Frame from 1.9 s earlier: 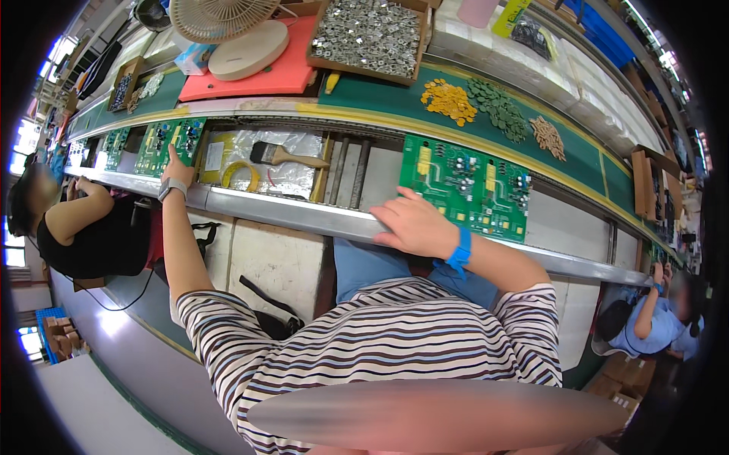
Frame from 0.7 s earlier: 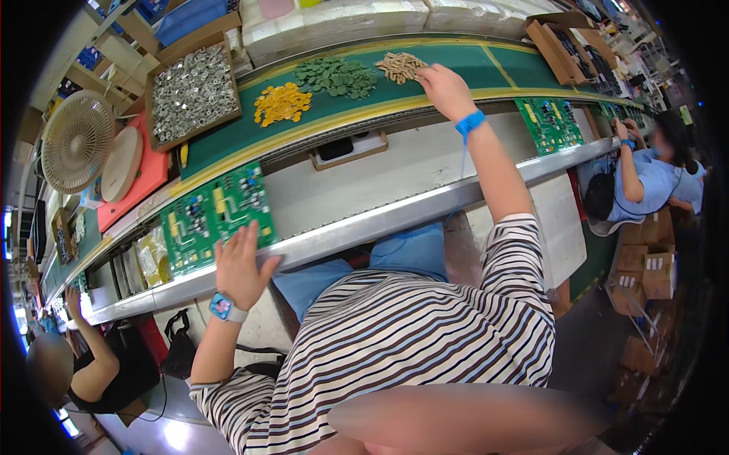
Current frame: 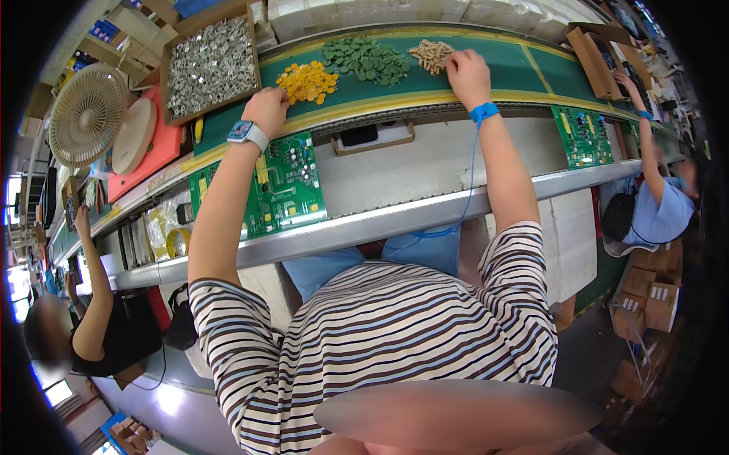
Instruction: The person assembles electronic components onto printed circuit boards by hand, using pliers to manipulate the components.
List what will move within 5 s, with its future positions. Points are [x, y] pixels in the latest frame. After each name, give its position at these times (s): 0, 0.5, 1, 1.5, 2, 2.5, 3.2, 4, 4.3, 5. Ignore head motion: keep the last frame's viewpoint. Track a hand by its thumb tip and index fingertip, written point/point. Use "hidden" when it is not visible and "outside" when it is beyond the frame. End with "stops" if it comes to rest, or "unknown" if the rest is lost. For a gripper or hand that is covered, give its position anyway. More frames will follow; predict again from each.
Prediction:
small tan component: hidden hidden [432, 55] [318, 130] [323, 140] [324, 140] stops
left hand: [285, 102]/[285, 99] [289, 98]/[287, 98] [264, 222]/[268, 213] [275, 225]/[274, 220] [275, 221]/[276, 216] [279, 219]/[281, 216] [283, 222]/[285, 219] [282, 218]/[285, 214] stops
right hand: [449, 59]/[451, 61] [455, 54]/[455, 52] [433, 56]/[435, 50] [330, 135]/[326, 130] [335, 144]/[330, 139] stops

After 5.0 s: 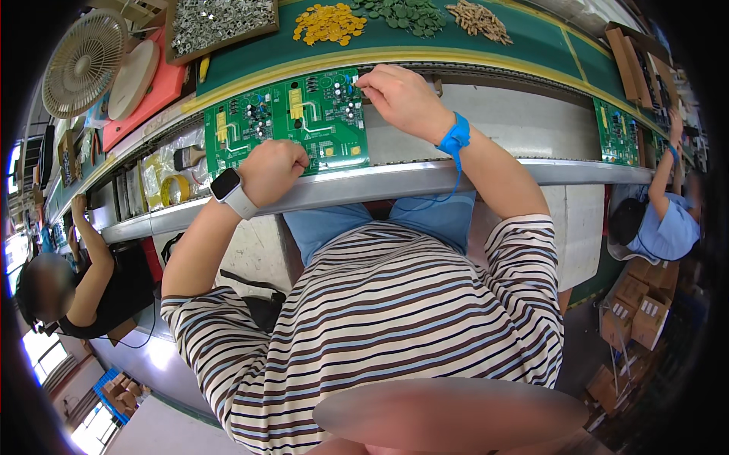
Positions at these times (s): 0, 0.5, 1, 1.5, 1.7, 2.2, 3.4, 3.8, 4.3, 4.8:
green printed circuit board: [286, 125] [286, 125] [286, 125] [286, 125] [286, 125] [286, 125] [286, 125] [302, 116] [318, 121] [325, 123]
small silver metal terminal: hidden hidden hidden [229, 14] [242, 19] [272, 82] hidden hidden hidden [344, 141]
small tan component: [357, 85] [363, 85] [367, 89] [368, 90] [369, 89] [371, 88] hidden hidden hidden hidden
left hand: [298, 166]/[301, 165] [294, 137]/[298, 119] [233, 13]/[228, 10] [235, 15]/[227, 13] [253, 25]/[245, 20] [283, 97]/[283, 80] [311, 144]/[312, 138] [316, 145]/[317, 141] [344, 136]/[344, 126] [262, 10]/[264, 1]
right hand: [367, 91]/[361, 84] [373, 89]/[367, 83] [375, 92]/[371, 86] [376, 89]/[372, 85] [378, 91]/[374, 86] [380, 90]/[378, 86] [393, 65]/[387, 53] [412, 40]/[407, 29] [424, 33]/[418, 29] [434, 31]/[425, 24]

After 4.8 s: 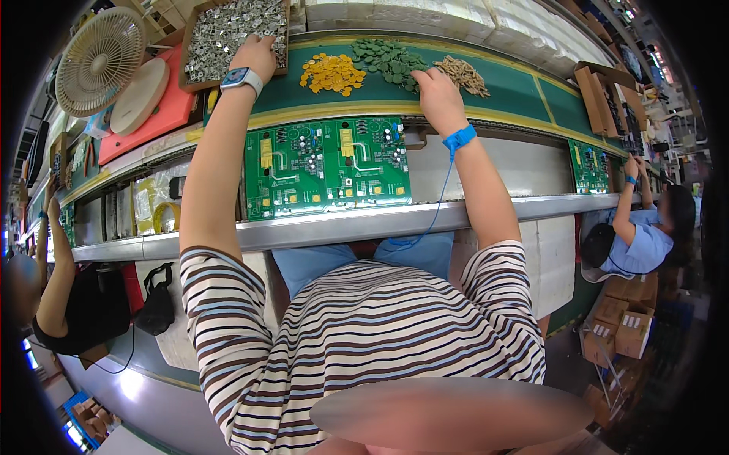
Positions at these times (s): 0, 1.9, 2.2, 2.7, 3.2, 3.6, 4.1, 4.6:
small silver metal terminal: hidden [265, 179] [264, 183] [274, 190] [283, 190] stops
yellow disc capacitor: hidden hidden hidden hidden hidden hidden [308, 102] [285, 153]
small tan component: hidden hidden hidden [474, 77] [408, 83] [337, 142] [338, 136] [340, 136]
left hand: [271, 50]/[273, 41] [264, 183]/[265, 174] [265, 187]/[268, 179] [273, 194]/[272, 188] [301, 96]/[301, 91] [317, 87]/[309, 84] [309, 106]/[299, 104] [278, 160]/[283, 150]
right hand: [422, 85]/[415, 78] [467, 86]/[471, 80] [468, 80]/[468, 76] [476, 74]/[477, 72] [408, 85]/[411, 79] [347, 145]/[342, 143] [346, 137]/[343, 135] [347, 140]/[346, 138]

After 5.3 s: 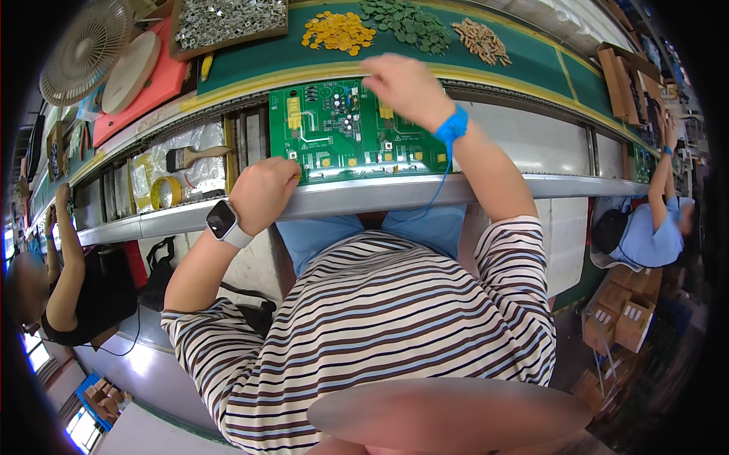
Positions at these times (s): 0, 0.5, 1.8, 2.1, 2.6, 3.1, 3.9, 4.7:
green printed circuit board: [361, 129] [361, 129] [361, 129] [361, 129] [361, 129] [361, 129] [361, 129] [446, 130]
green disc component: hidden hidden [420, 40] [378, 59] [317, 134] [317, 139] hidden hidden
left hand: [293, 180]/[293, 174] [295, 179]/[295, 174] [304, 180]/[305, 174] [294, 118]/[294, 103] [299, 62]/[293, 56] [304, 65]/[299, 59] [301, 69]/[296, 65] [285, 67]/[281, 61]
right hand: [367, 81]/[364, 67] [418, 48]/[416, 41] [429, 47]/[421, 42] [383, 64]/[381, 55] [326, 139]/[320, 129] [322, 145]/[320, 136] [321, 149]/[319, 139] [340, 211]/[347, 185]

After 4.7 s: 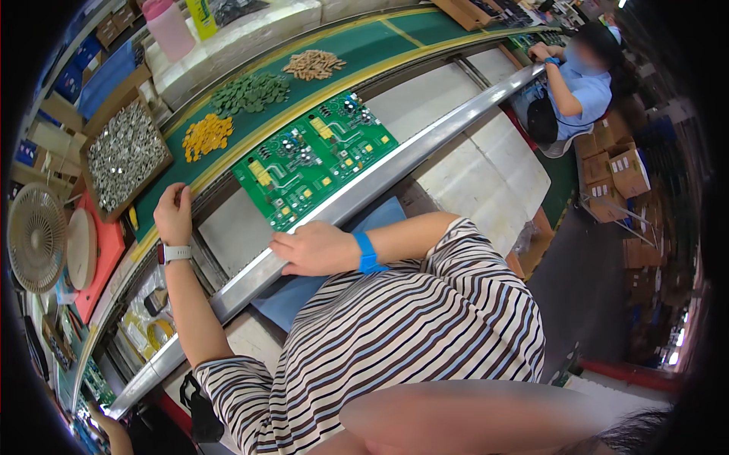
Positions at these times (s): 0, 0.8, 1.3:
green printed circuit board: [316, 158] [436, 79] [436, 79]
green printed circuit board: [97, 384] [97, 384] [112, 371]
left hand: [186, 187]/[182, 184] [178, 190]/[161, 178] [136, 346]/[111, 363]
right hand: [290, 272]/[282, 249] [415, 126]/[421, 111] [350, 158]/[347, 142]

